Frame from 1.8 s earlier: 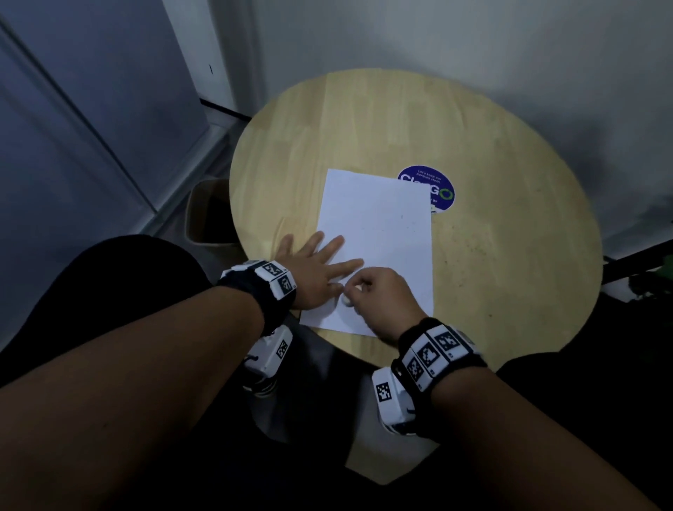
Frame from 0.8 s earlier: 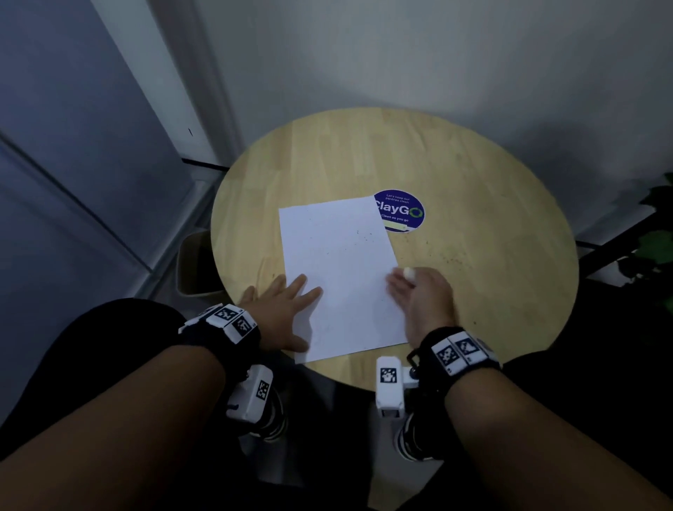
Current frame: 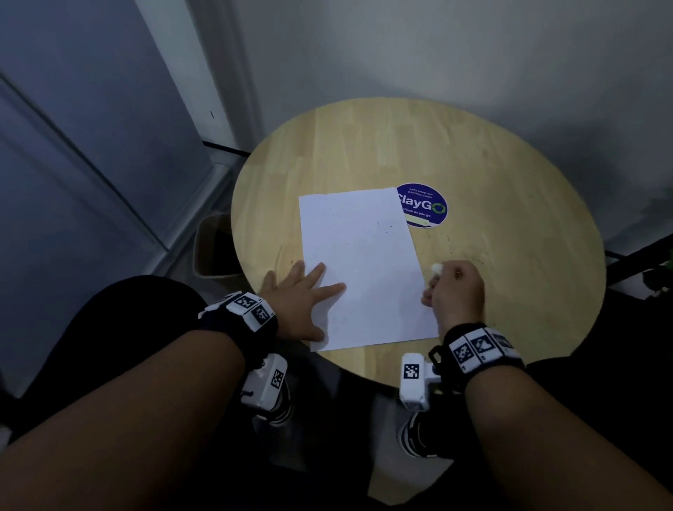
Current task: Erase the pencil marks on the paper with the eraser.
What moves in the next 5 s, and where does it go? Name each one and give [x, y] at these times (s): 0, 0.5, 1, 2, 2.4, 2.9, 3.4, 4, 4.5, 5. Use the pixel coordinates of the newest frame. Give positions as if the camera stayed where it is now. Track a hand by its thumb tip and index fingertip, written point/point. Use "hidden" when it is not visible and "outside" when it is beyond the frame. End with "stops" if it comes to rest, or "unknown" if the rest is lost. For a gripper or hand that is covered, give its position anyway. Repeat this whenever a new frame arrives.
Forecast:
small white eraser: [436, 270] [351, 308] [352, 328] [349, 316] [348, 308] [344, 335] [343, 318] [387, 293] [398, 276] [385, 281]
left hand: [324, 334]/[343, 282] [343, 343]/[352, 279] [341, 348]/[353, 280] [339, 349]/[353, 280] [337, 350]/[352, 279] [334, 353]/[352, 280] [334, 353]/[347, 276] [344, 347]/[343, 273] [325, 345]/[331, 269] [326, 343]/[344, 281]
right hand: [447, 272]/[434, 272] [352, 299]/[351, 308] [353, 313]/[349, 323] [353, 304]/[346, 315] [352, 296]/[347, 308] [346, 318]/[340, 332] [345, 305]/[341, 318] [391, 288]/[386, 297] [400, 281]/[396, 277] [391, 276]/[384, 281]

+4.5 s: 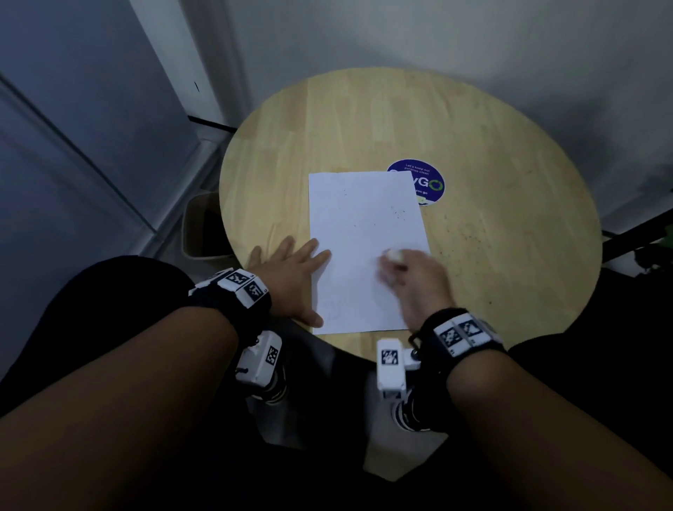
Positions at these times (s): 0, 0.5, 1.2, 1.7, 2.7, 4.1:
small white eraser: [394, 255] [381, 260] [345, 293] [343, 320] [342, 316] [337, 321]
left hand: [320, 325]/[326, 249] [321, 323]/[339, 261] [332, 328]/[350, 263] [331, 330]/[349, 261] stops
right hand: [397, 260]/[393, 256] [387, 254]/[380, 260] [348, 282]/[342, 291] [343, 304]/[339, 314] [342, 302]/[338, 311] [335, 301]/[335, 312]

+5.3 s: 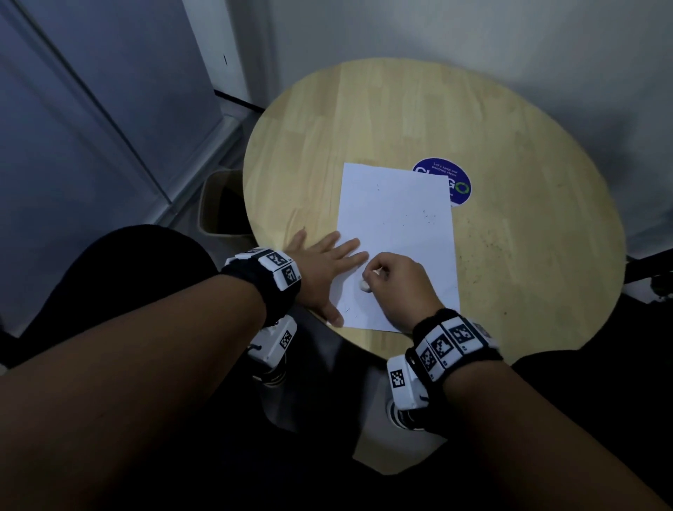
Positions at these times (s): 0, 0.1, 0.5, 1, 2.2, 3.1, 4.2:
small white eraser: [366, 284] [362, 306] [358, 291] [350, 290] [346, 305] [354, 297] hidden
left hand: [340, 323]/[363, 250] [340, 325]/[363, 250] [354, 272]/[362, 238] [349, 254]/[354, 226] [349, 255]/[355, 224] [349, 258]/[354, 226] [357, 259]/[356, 222]
right hand: [370, 271]/[367, 281] [365, 293]/[362, 303] [362, 277]/[361, 287] [351, 281]/[350, 289] [349, 292]/[346, 302] [355, 285]/[353, 294] [484, 293]/[488, 301]

